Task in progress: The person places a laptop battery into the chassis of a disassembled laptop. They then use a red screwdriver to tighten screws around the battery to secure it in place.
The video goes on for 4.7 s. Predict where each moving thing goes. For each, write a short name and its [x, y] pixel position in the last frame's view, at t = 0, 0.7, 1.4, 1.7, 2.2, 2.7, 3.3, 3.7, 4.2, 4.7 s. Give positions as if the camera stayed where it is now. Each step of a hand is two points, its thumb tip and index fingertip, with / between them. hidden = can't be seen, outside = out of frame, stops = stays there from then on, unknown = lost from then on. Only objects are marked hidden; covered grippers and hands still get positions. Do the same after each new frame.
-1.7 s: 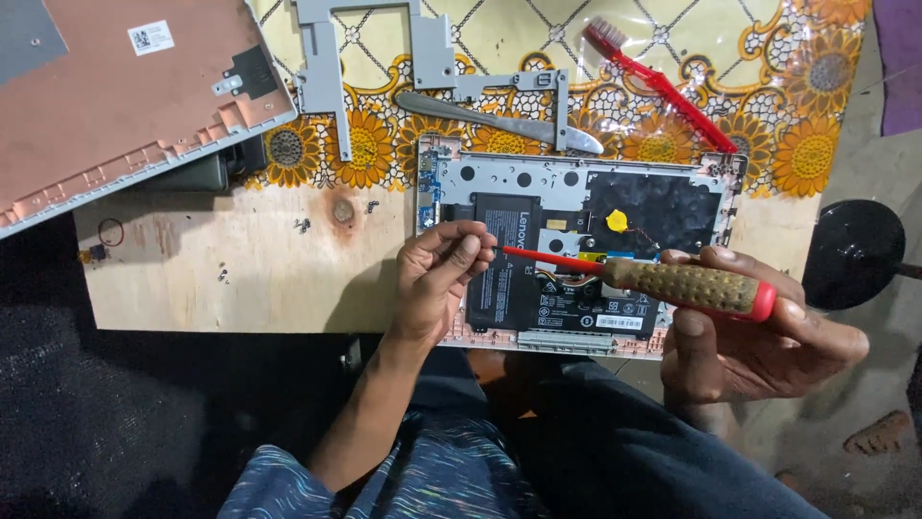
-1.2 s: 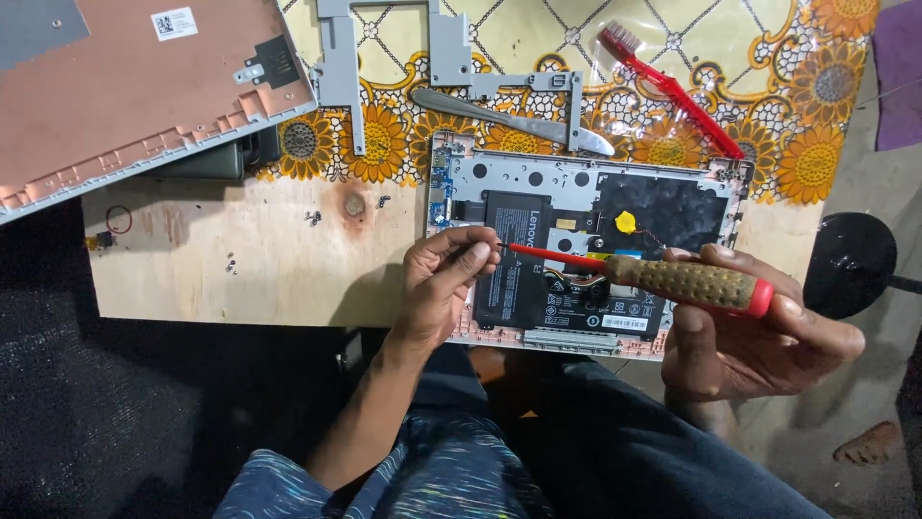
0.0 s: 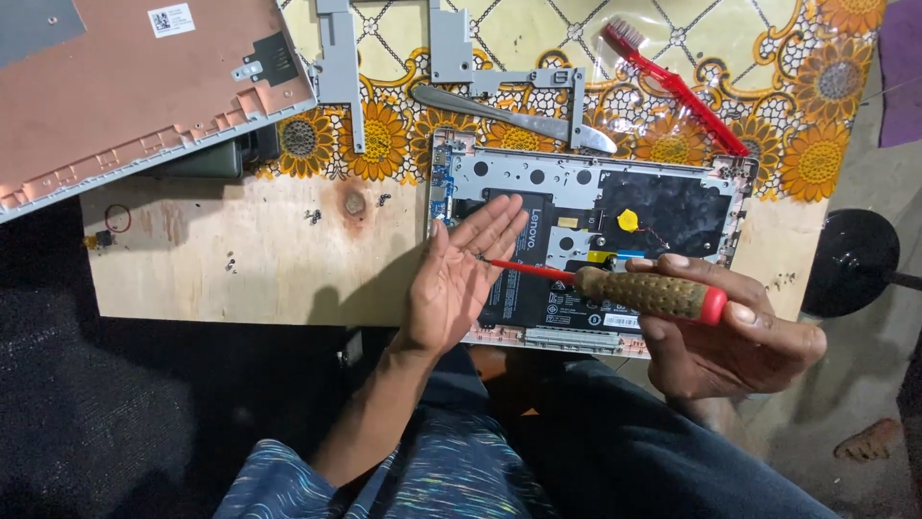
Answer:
red screwdriver with tan grip: [619, 287] [615, 287] [619, 288] [634, 290] [629, 301] [582, 325] [560, 327] [552, 335] [527, 352] [499, 377]
tiny black screw: [480, 257] [481, 256] [480, 257] [497, 264] [507, 289] [480, 323] [474, 321] [471, 324] [459, 330] hidden
left hand: [436, 225]/[505, 199] [438, 227]/[506, 202] [436, 230]/[504, 203] [433, 230]/[490, 205] [464, 274]/[462, 270] [483, 307]/[459, 309] [482, 305]/[458, 307] [484, 306]/[457, 308] [483, 309]/[460, 311] [484, 320]/[462, 321]
right hand: [649, 319]/[746, 325] [645, 321]/[738, 320] [649, 317]/[743, 320] [669, 321]/[765, 330] [667, 321]/[750, 319] [612, 349]/[670, 318] [582, 355]/[625, 317] [571, 364]/[611, 333] [553, 384]/[568, 366] [511, 431]/[532, 421]

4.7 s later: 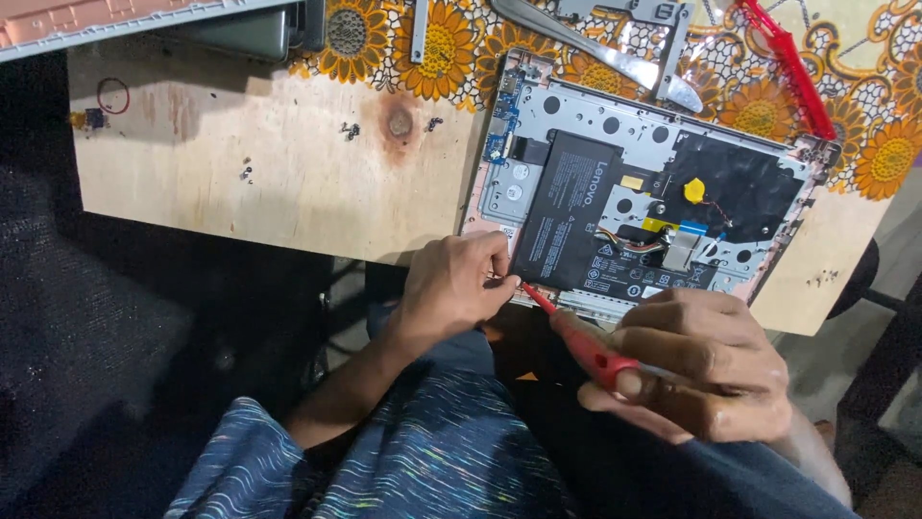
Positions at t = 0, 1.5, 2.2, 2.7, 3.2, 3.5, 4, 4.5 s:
red screwdriver with tan grip: [576, 336] [564, 352] [562, 347] [574, 352] [565, 349] [553, 345] [604, 335] [732, 314]
left hand: [519, 277]/[497, 275] [508, 281]/[494, 277] [507, 279]/[493, 278] [510, 280]/[494, 278] [509, 281]/[493, 277] [508, 279]/[494, 279] [520, 274]/[502, 265] [532, 214]/[581, 182]
right hand: [581, 395]/[619, 387] [610, 449]/[632, 420] [594, 423]/[628, 414] [586, 438]/[641, 420] [591, 423]/[624, 411] [565, 405]/[606, 411] [636, 384]/[681, 364] [770, 356]/[899, 372]

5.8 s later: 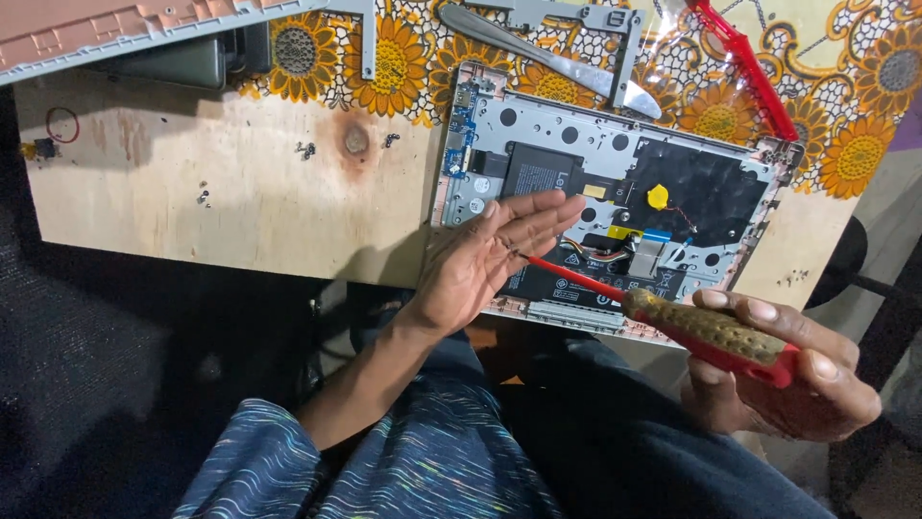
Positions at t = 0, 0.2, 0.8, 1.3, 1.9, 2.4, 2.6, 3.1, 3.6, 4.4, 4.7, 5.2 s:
red screwdriver with tan grip: [667, 316] [672, 316] [695, 317] [693, 313] [691, 303] [688, 313] [688, 310] [691, 309] [685, 304] stops
tiny black screw: [514, 252] [514, 250] hidden hidden hidden hidden hidden [526, 234] stops
left hand: [492, 206]/[560, 194] [493, 208]/[555, 197] [518, 237]/[538, 224] [523, 241]/[538, 227] [528, 248]/[542, 237] [521, 238]/[538, 234] [517, 236]/[536, 230] [516, 235]/[537, 227] [522, 239]/[539, 235] [514, 236]/[540, 225] [518, 239]/[532, 231] [520, 236]/[532, 227]
right hand: [704, 354]/[816, 364] [714, 353]/[826, 372] [745, 357]/[861, 380] [742, 348]/[855, 372] [744, 345]/[852, 345] [732, 343]/[838, 354] [728, 349]/[843, 366] [742, 337]/[846, 361] [729, 340]/[836, 359] [790, 343]/[821, 317] [734, 340]/[847, 360] [731, 342]/[838, 356]

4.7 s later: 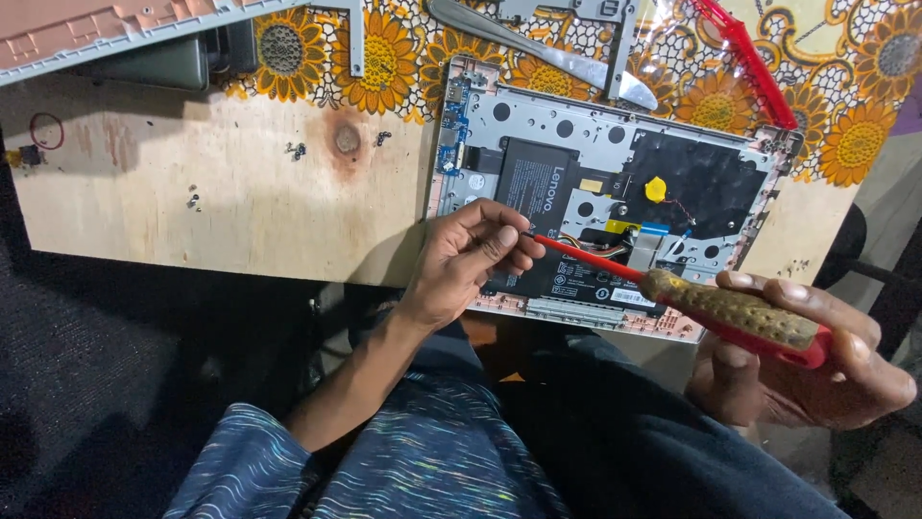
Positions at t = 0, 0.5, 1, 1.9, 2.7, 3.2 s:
red screwdriver with tan grip: [690, 298] [686, 298] [689, 296] [766, 358] [813, 368] [840, 371]
tiny black screw: [524, 234] [524, 230] [528, 225] [598, 294] [643, 303] [689, 293]
left hand: [513, 237]/[527, 229] [514, 234]/[527, 224] [514, 234]/[532, 217] [503, 223]/[517, 219] [626, 268]/[631, 221] [635, 241]/[628, 222]
right hand: [733, 337]/[848, 356] [730, 338]/[839, 352] [734, 331]/[848, 353] [834, 412]/outside [870, 419]/outside [889, 421]/outside

